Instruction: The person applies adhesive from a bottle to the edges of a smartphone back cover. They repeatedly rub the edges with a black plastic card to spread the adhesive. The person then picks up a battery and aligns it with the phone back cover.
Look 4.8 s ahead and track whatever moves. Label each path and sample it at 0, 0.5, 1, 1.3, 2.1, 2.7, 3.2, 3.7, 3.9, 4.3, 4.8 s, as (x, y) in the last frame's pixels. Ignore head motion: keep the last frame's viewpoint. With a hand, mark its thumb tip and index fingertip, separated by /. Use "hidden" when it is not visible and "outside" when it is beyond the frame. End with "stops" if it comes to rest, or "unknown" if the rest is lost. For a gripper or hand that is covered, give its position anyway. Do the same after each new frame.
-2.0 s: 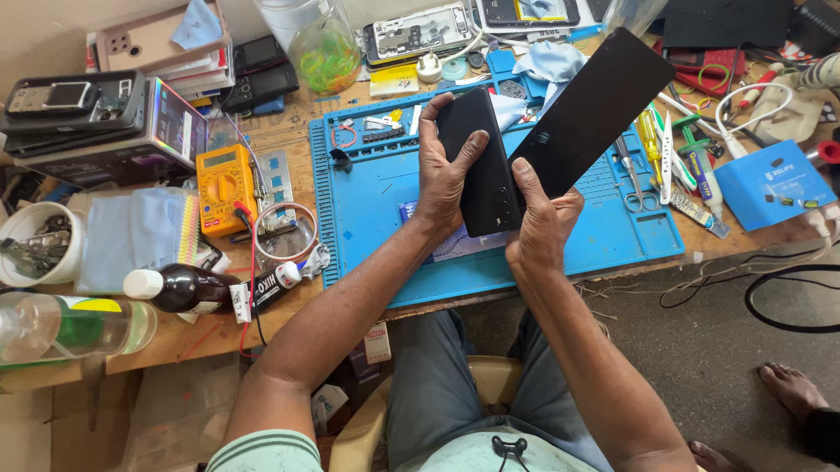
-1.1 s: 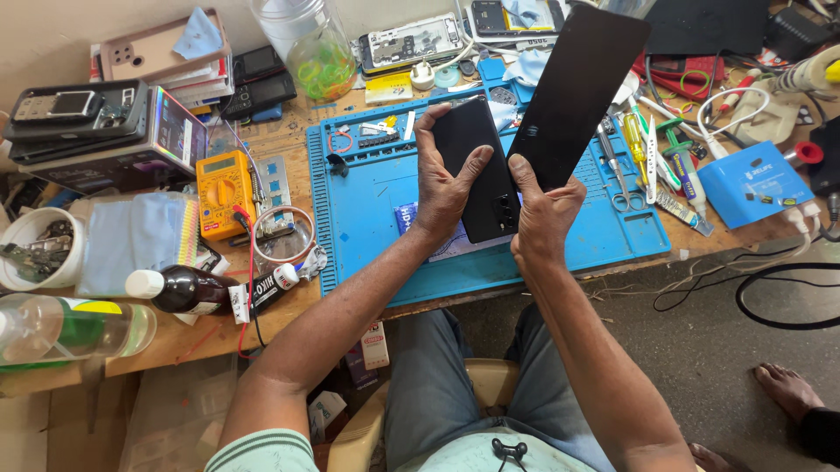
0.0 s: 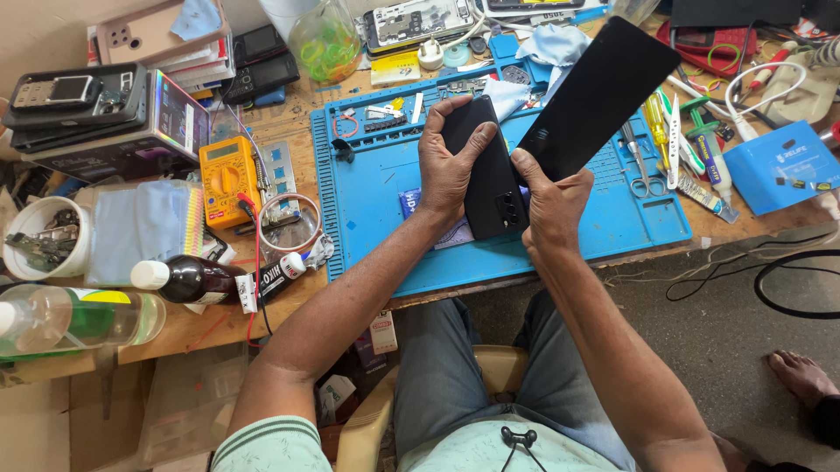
dark blue smartphone: (484, 168) (488, 172) (486, 173) (485, 174) (484, 176) (481, 171) (473, 164) (476, 158) (452, 198) (459, 209) (448, 211)
thin black plastic card: (597, 101) (584, 98) (575, 123) (570, 136) (570, 156) (582, 158) (605, 149) (617, 112) (560, 118) (549, 149) (546, 150)
left hand: (494, 131)/(472, 103) (496, 130)/(479, 106) (493, 134)/(475, 110) (493, 133)/(477, 110) (488, 135)/(474, 114) (479, 126)/(462, 110) (459, 115)/(444, 103) (441, 116)/(419, 104) (422, 169)/(411, 141) (429, 184)/(423, 172) (199, 295)/(119, 278)
right hand: (519, 153)/(545, 159) (519, 160)/(524, 150) (526, 187)/(529, 174) (525, 198)/(528, 184) (529, 223)/(532, 221) (533, 217)/(537, 209) (531, 200)/(535, 192) (546, 169)/(545, 163) (537, 184)/(536, 180) (548, 201)/(570, 214) (613, 181)/(609, 188)

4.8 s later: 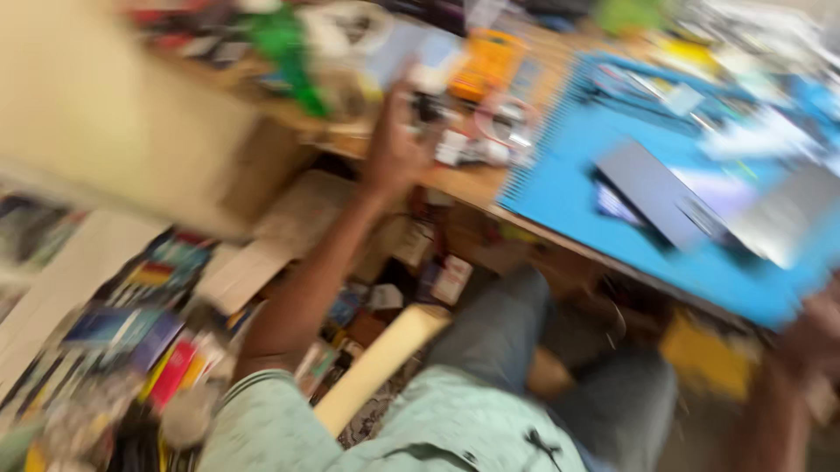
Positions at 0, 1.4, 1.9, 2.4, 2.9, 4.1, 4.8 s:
dark brown bottle: (423, 110) (672, 337) (666, 350) outside (819, 235) (808, 231) (808, 230)
white bottle cap: hidden (689, 324) (590, 116) (577, 125) stops
left hand: (439, 119)/(416, 67) (658, 350)/(686, 298) (594, 136)/(604, 109) (636, 229)/(695, 185) (642, 227)/(707, 183) (636, 230)/(701, 188) (635, 231)/(700, 189)
right hand: outside/(829, 280) (634, 348)/(701, 313) (633, 366)/(693, 331) (829, 316)/outside (825, 262)/outside (831, 249)/(825, 213) (837, 249)/(824, 213)

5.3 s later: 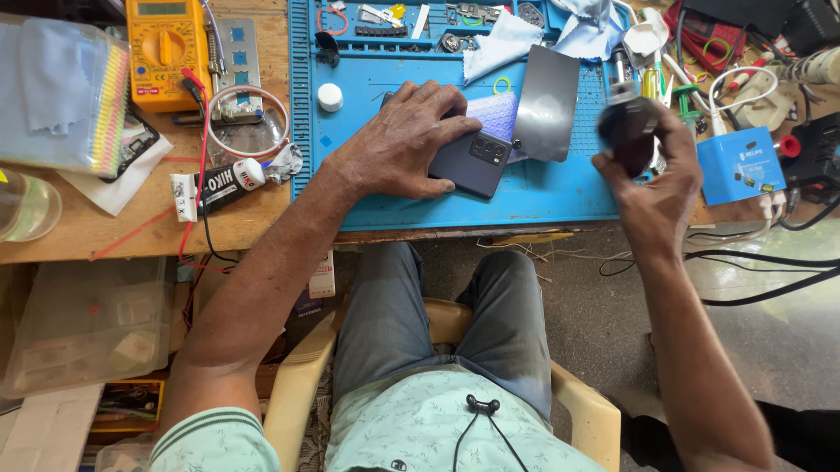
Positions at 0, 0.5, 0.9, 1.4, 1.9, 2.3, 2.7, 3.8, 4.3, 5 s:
thin black plastic card: (546, 104) (546, 104) (546, 104) (545, 99) (548, 78) (556, 68) (550, 74) (567, 88) (559, 102) (547, 108)
dark brown bottle: (631, 135) (638, 138) (637, 115) stops
left hand: (445, 189)/(476, 125) (446, 187)/(475, 124) (448, 187)/(475, 123) (447, 188)/(477, 123) (445, 188)/(473, 120) (449, 190)/(470, 122) (459, 198)/(469, 128) (459, 193)/(466, 124) (458, 185)/(462, 117) (455, 181)/(458, 111)
right hand: (592, 160)/(643, 115) (583, 160)/(652, 131) (594, 149)/(672, 120) (569, 125)/(547, 133) (529, 131)/(529, 137) (520, 135)/(521, 139) (516, 140)/(515, 145) (512, 149)/(514, 155) (506, 166)/(508, 170) (500, 176)/(502, 180)

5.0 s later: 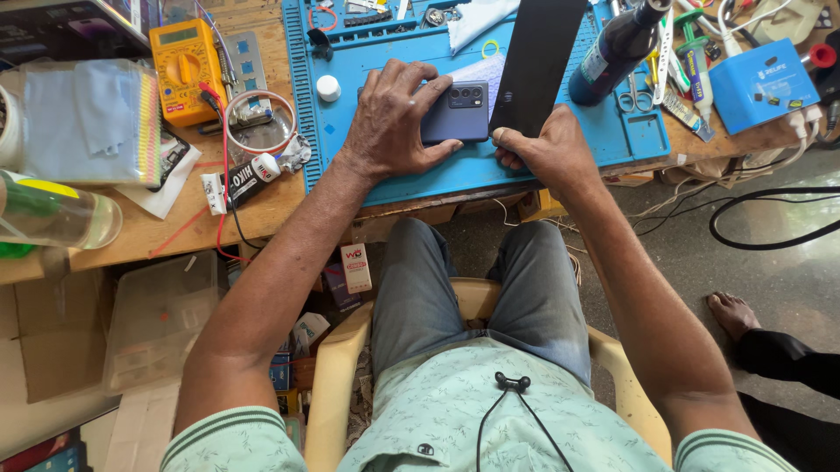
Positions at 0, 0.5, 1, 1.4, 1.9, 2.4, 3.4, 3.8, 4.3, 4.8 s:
thin black plastic card: (538, 63) (535, 50) (543, 25) (548, 21) (548, 13) (546, 9) (558, 19) (576, 26) (558, 55) (546, 55)
right hand: (494, 134)/(498, 138) (497, 119)/(494, 125) (498, 93)/(495, 103) (498, 86)/(494, 94) (499, 78)/(500, 86) (495, 78)/(500, 73) (506, 80)/(514, 84) (505, 89)/(507, 84) (496, 122)/(497, 120) (492, 119)/(494, 114)

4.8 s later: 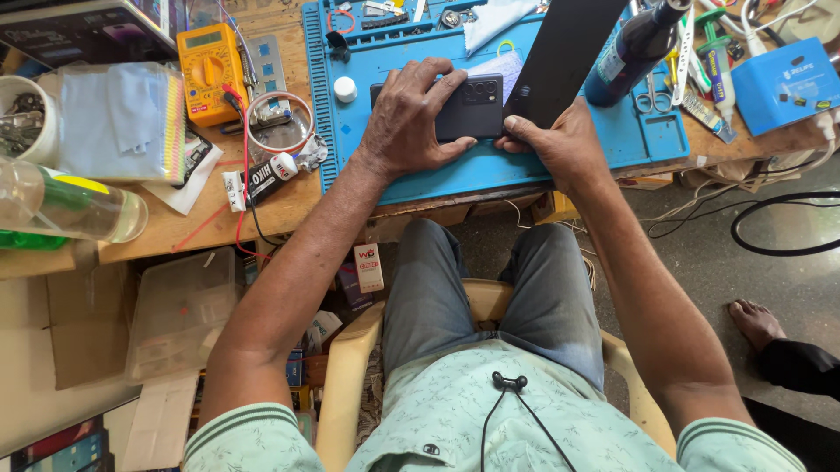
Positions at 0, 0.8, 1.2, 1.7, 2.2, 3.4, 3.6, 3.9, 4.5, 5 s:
thin black plastic card: (562, 56) (561, 55) (526, 62) stops
dark brown bottle: (631, 54) (631, 54) (633, 52) (571, 65) (531, 85) (526, 85) (526, 87) (525, 88) (526, 86) (617, 56)
left hand: (466, 144)/(460, 73) (466, 130)/(452, 64) (463, 133)/(440, 75) (455, 139)/(445, 84) stops
right hand: (506, 120)/(508, 114) (513, 121)/(519, 134) (602, 77)/(675, 29) (562, 99)/(577, 37) (562, 98)/(532, 63) (560, 88)/(532, 66) (563, 91)/(530, 69) (561, 87)/(530, 70) (566, 91)/(534, 67) (581, 81)/(630, 41)

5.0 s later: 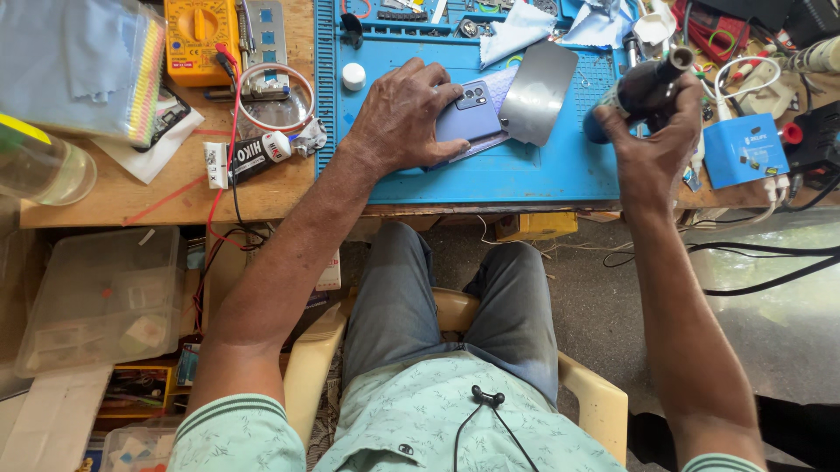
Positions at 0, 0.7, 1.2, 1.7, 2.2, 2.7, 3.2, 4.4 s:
dark blue smartphone: (442, 121) (462, 114) (478, 96) (460, 96) (457, 95) (461, 77) (461, 83) (477, 64)
thin black plastic card: (538, 93) (570, 65) (578, 8) outside (587, 12) outside outside outside
dark brown bottle: (637, 96) (665, 100) stops
left hand: (462, 148)/(456, 93) (474, 144)/(475, 72) (491, 126)/(511, 23) (496, 99)/(499, 19) (491, 96)/(489, 22) (501, 51)/outside (494, 40)/outside (491, 16)/outside
right hand: (591, 113)/(642, 84) (583, 118)/(560, 119) (548, 73)/(546, 73) (530, 54)/(526, 52) (525, 59)/(522, 59) (526, 27)/(522, 25) (530, 41)/(523, 40) (526, 21)/(528, 13)

